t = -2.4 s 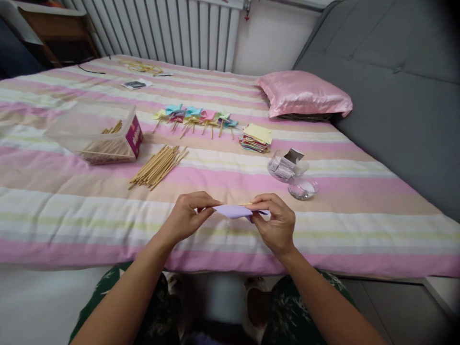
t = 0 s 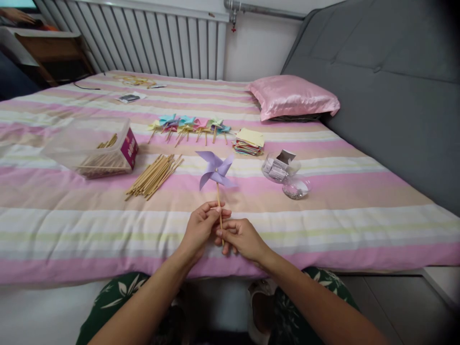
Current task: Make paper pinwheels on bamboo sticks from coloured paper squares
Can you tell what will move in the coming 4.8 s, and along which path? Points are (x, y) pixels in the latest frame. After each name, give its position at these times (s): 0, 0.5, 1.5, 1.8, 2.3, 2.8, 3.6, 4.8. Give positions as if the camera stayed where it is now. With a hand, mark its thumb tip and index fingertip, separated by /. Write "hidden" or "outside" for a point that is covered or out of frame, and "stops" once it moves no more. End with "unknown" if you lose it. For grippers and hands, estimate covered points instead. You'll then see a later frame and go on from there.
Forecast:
purple paper pinwheel on a bamboo stick: (216, 172) (236, 175) (261, 192) (253, 185) (241, 178) (245, 180) (253, 186) (251, 184)
left hand: (224, 208)/(224, 205) (230, 212)/(232, 212) (246, 229)/(249, 232) (242, 223)/(244, 224) (234, 216)/(236, 216) (235, 217)/(237, 217) (241, 224)/(244, 226) (240, 222)/(242, 224)
right hand: (216, 231)/(215, 239) (249, 201)/(249, 191) (263, 191)/(263, 192) (262, 192)/(257, 189) (252, 198)/(250, 203) (262, 192)/(263, 200) (250, 199)/(252, 194) (252, 200)/(247, 190)

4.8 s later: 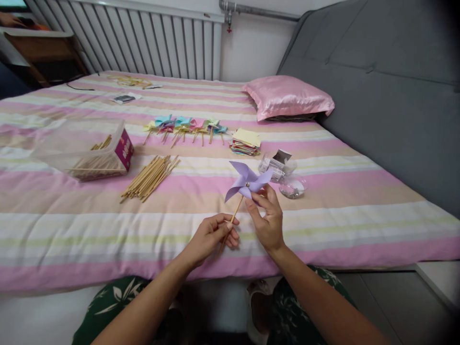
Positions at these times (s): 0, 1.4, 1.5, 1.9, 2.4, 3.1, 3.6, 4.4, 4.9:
purple paper pinwheel on a bamboo stick: (247, 185) (250, 189) (251, 190) (246, 186) (242, 182) (254, 192) (256, 194) (248, 186) (241, 181)
left hand: (236, 223)/(239, 224) (236, 226)/(240, 228) (237, 227)/(241, 230) (235, 223)/(237, 225) (236, 222)/(238, 222) (241, 228)/(244, 231) (242, 230)/(246, 232) (237, 224)/(240, 225) (235, 220)/(236, 220)
right hand: (249, 200)/(244, 190) (271, 184)/(273, 195) (272, 183)/(273, 195) (277, 182)/(271, 185) (242, 203)/(243, 195) (260, 193)/(260, 188) (259, 192)/(260, 194) (258, 193)/(254, 193) (251, 199)/(251, 205)

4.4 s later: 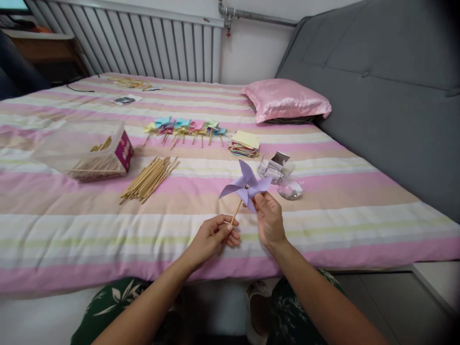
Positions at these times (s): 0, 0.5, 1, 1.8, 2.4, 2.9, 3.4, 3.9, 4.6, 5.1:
purple paper pinwheel on a bamboo stick: (247, 188) (240, 183) (242, 183) (237, 181) (251, 173) (237, 170) (243, 167) (247, 168) (229, 170) (234, 189)
left hand: (236, 224)/(239, 226) (233, 221)/(235, 221) (234, 222)/(236, 223) (234, 223)/(237, 221) (239, 227)/(240, 228) (235, 223)/(235, 231) (231, 222)/(233, 223) (230, 223)/(230, 222) (230, 226)/(231, 226) (231, 230)/(233, 232)
right hand: (256, 194)/(252, 194) (250, 200)/(249, 206) (258, 194)/(257, 200) (233, 209)/(228, 213) (243, 201)/(241, 203) (228, 213)/(222, 205) (229, 211)/(224, 206) (229, 212)/(226, 209) (226, 215)/(224, 214) (226, 225)/(224, 224)

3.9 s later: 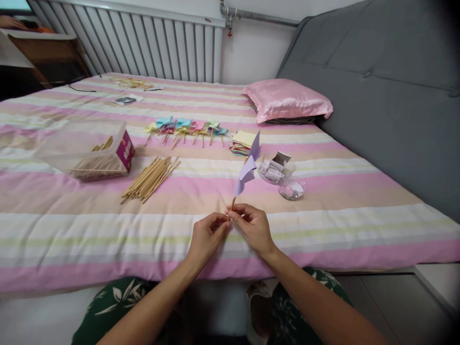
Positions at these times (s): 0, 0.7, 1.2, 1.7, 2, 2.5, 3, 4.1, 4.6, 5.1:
purple paper pinwheel on a bamboo stick: (248, 168) (230, 170) (235, 189) (242, 244) (244, 251) (226, 176) (231, 192) (231, 185) (238, 175) (237, 174)
left hand: (231, 223)/(231, 222) (231, 226)/(232, 227) (232, 230)/(234, 232) unknown
right hand: (231, 212)/(227, 209) (227, 215)/(225, 214) (228, 226)/(225, 224) (227, 231)/(223, 231) (226, 232)/(223, 230) (226, 227)/(227, 227) (226, 233)/(229, 234) (227, 227)/(229, 225) (250, 206)/(259, 179) (239, 217)/(238, 193)

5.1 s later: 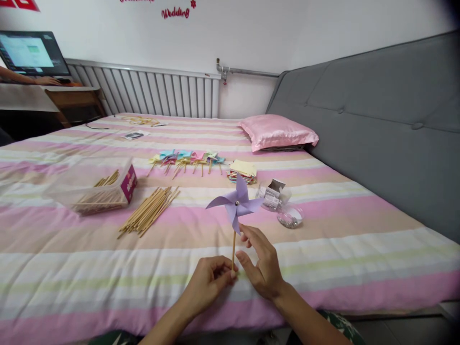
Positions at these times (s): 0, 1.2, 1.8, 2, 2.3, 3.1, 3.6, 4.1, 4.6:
purple paper pinwheel on a bamboo stick: (236, 205) (230, 202) (229, 196) (230, 195) (226, 186) (203, 162) (201, 159) (199, 157) (197, 155)
left hand: (236, 273)/(237, 279) (236, 269)/(237, 279) (231, 261)/(235, 261) (231, 259)/(235, 259) (224, 255)/(227, 260) (195, 251)/(198, 246) (194, 252)/(200, 248) (192, 251)/(198, 248) (191, 250)/(197, 246)
right hand: (240, 252)/(238, 226) (231, 247)/(230, 254) (226, 255)/(225, 254) (224, 252)/(224, 253) (218, 245)/(218, 249) (195, 188)/(196, 192) unknown

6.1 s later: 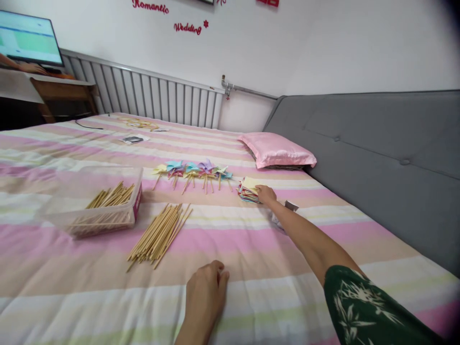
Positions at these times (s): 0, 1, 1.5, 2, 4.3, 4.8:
pale yellow paper square: (251, 183) (242, 253) (250, 265) hidden hidden (251, 267)
left hand: (222, 273)/(223, 271) (221, 268)/(219, 265) (254, 273)/(247, 249) (257, 279)/(249, 254) unknown
right hand: (255, 190)/(257, 187) (258, 270)/(251, 264) (270, 274)/(267, 245) (254, 282)/(252, 253) outside (274, 272)/(264, 245)

